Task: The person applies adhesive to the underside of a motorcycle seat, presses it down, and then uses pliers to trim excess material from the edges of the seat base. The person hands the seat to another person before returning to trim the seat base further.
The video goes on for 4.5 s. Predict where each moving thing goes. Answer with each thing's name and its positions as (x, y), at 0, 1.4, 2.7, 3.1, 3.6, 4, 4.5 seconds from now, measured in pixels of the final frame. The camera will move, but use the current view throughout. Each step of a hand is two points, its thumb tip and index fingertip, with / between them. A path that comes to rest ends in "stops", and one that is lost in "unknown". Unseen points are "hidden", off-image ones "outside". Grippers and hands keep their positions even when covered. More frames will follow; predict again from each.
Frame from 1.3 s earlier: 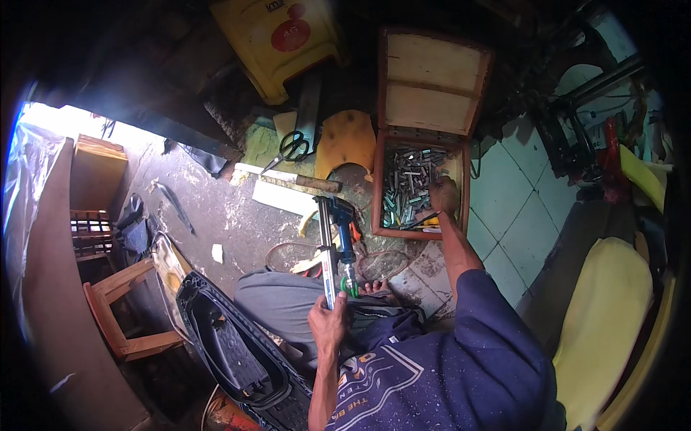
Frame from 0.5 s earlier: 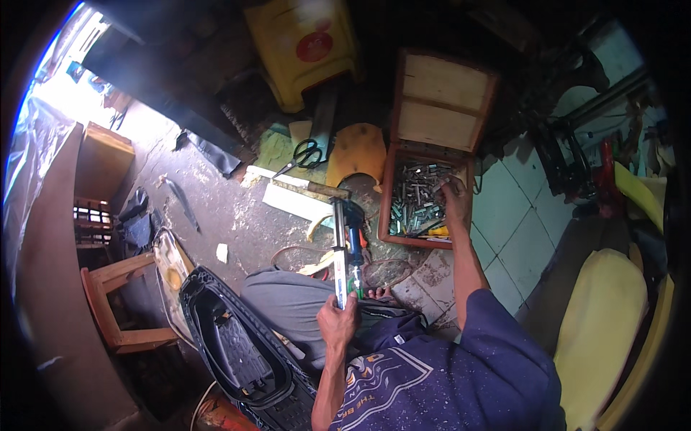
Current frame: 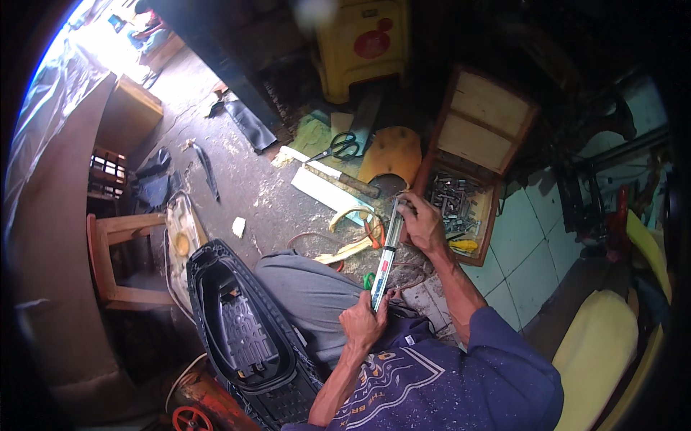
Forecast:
blue pneumatic staple gun: (390, 246) (358, 204) (377, 288) (361, 300) (375, 290) (379, 286) (402, 273)
black motorcycle seat: (250, 334) (261, 327) (289, 348) (293, 344) (311, 352) stops
left hand: (388, 296)/(371, 304) (186, 292)/(191, 303) (323, 323)/(314, 316) (331, 310)/(321, 307) (338, 305)/(324, 306) (341, 307)/(328, 301) (343, 309)/(332, 303)
right hand: (402, 206)/(402, 197) (365, 228)/(359, 210) (379, 304)/(374, 286) (369, 310)/(363, 296) (382, 301)/(371, 285) (386, 301)/(380, 288) (401, 295)/(395, 272)

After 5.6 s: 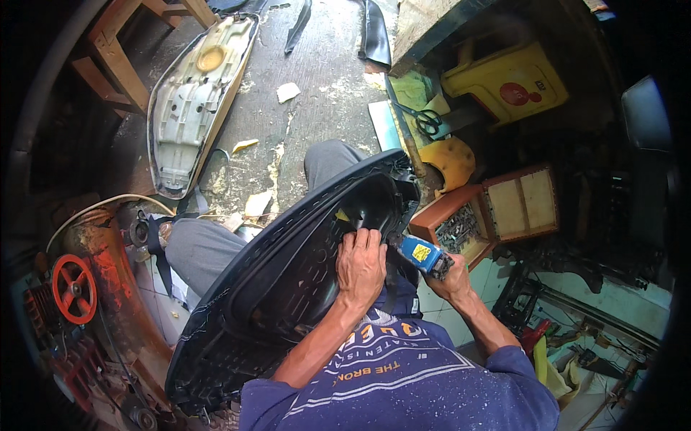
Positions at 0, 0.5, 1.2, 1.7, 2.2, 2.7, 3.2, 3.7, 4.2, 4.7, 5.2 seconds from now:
blue pneumatic staple gun: (422, 255) (416, 256) (418, 252) (415, 254) (401, 260) (399, 258) (402, 240) (449, 224) (441, 223) (431, 225) (421, 226)
black motorcycle seat: (289, 282) (285, 278) (279, 265) (281, 262) (279, 264) (274, 268) (276, 262) (280, 257) (292, 259) (284, 264) (283, 267)
left hand: (384, 248)/(377, 238) (377, 244)/(370, 236) (367, 244)/(358, 225) (364, 248)/(358, 226) (365, 249)/(361, 226) (363, 248)/(360, 226) (357, 243)/(349, 221) (373, 230)/(357, 214) (394, 212)/(379, 211) (390, 216)/(377, 212) (385, 222)/(376, 214)
right hand: (419, 270)/(423, 252) (413, 267)/(415, 247) (411, 267)/(413, 258) (410, 270)/(411, 259) (403, 273)/(408, 258) (402, 270)/(407, 256) (402, 257)/(402, 238) (439, 237)/(440, 218) (441, 241)/(440, 224) (434, 241)/(432, 224) (416, 241)/(425, 228)

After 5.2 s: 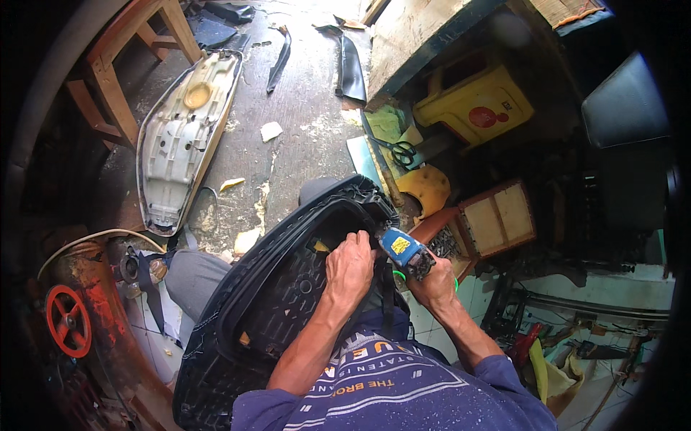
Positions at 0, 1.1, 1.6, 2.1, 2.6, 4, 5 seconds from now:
blue pneumatic staple gun: (405, 251) (385, 254) (472, 262) (451, 277) stops
black motorcycle seat: (279, 300) (273, 299) (257, 302) (265, 286) (282, 277) (263, 306) (259, 318)
left hand: (371, 251)/(363, 244) (357, 254)/(356, 257) (350, 235)/(343, 229) (340, 206)/(340, 193) (339, 207)/(343, 198) (343, 281)/(346, 230) (348, 269)/(356, 228)
right hand: (402, 265)/(409, 253) (405, 250)/(408, 238) (453, 244)/(452, 249) (439, 269)/(438, 272) (430, 275)/(429, 277) (381, 237)/(385, 230) (409, 252)/(396, 244)

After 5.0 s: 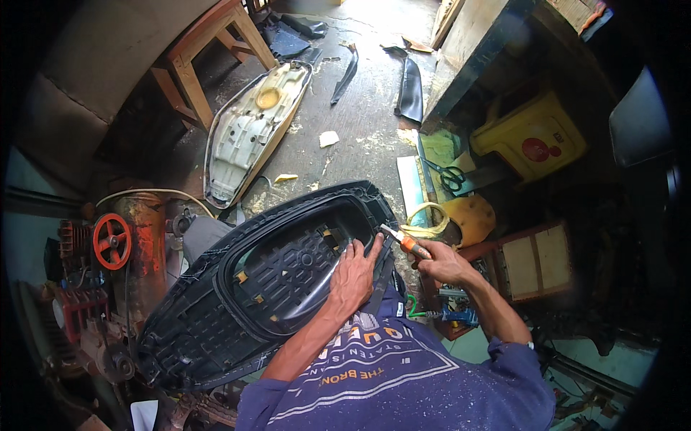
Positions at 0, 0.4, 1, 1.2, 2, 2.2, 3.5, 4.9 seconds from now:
orange-handled pliers: (407, 242) (406, 237) (402, 225) (402, 233) (383, 248) stops
left hand: (364, 272)/(378, 234) (367, 266)/(380, 235) (368, 263)/(375, 233) (366, 262)/(372, 228) (366, 270)/(362, 213) (367, 264)/(365, 212) (357, 217)/(357, 214) (358, 209)/(357, 211)
right hand: (422, 268)/(414, 258) (418, 258)/(414, 258) (401, 229)/(405, 235) (403, 247)/(409, 247) (387, 265)/(391, 252) (384, 265)/(388, 248) (373, 261)/(380, 263) (375, 266)/(383, 261)

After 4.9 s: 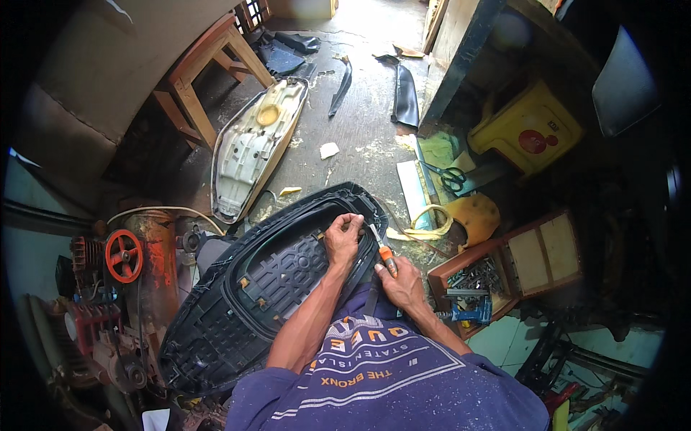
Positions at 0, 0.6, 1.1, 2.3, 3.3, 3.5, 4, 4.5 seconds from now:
blue pneumatic staple gun: (470, 305) (470, 305) (470, 305) (470, 305) (411, 223) (398, 228) (395, 227) (385, 227)
black motorcycle seat: (272, 291) (272, 292) (273, 288) (272, 289) (273, 300) (275, 309) (278, 309) (280, 312)
orange-handled pliers: (384, 252) (389, 248) (426, 260) stops
left hand: (360, 215)/(359, 218) (356, 213)/(354, 216) (362, 223)/(353, 222) (360, 220)/(357, 220) (364, 226)/(361, 225) stops
right hand: (379, 269)/(387, 264) (391, 252)/(386, 255) (392, 226)/(398, 218) (427, 286)/(430, 292) (431, 235)/(425, 218) (417, 238)/(398, 217) (414, 236)/(393, 217) (400, 234)/(388, 219)

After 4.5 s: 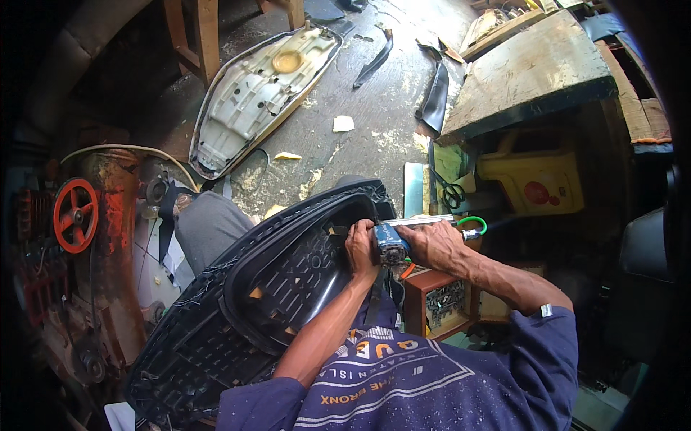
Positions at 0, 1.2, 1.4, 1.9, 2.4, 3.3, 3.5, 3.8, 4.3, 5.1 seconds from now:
blue pneumatic staple gun: (397, 239) (437, 249) (425, 253) (421, 255) (422, 253) (433, 263) stops
black motorcycle seat: (259, 302) (264, 279) (270, 270) (283, 259) (294, 261) (264, 268) (304, 243) (423, 153) (337, 142) hidden
left hand: (372, 230)/(371, 225) (363, 231)/(361, 229) (357, 229)/(355, 227) (359, 223)/(356, 223) (350, 261)/(345, 245) (278, 314)/(262, 270) (280, 321)/(253, 251) outside/(267, 261) (212, 162)/(240, 156) unknown
right hand: (410, 249)/(400, 230) (426, 256)/(426, 260) (422, 248)/(420, 250) (421, 255)/(419, 256) (401, 261)/(409, 259) (402, 220)/(398, 209) (394, 232)/(380, 219) (369, 263)/(334, 229) (403, 242)/(363, 229) unknown

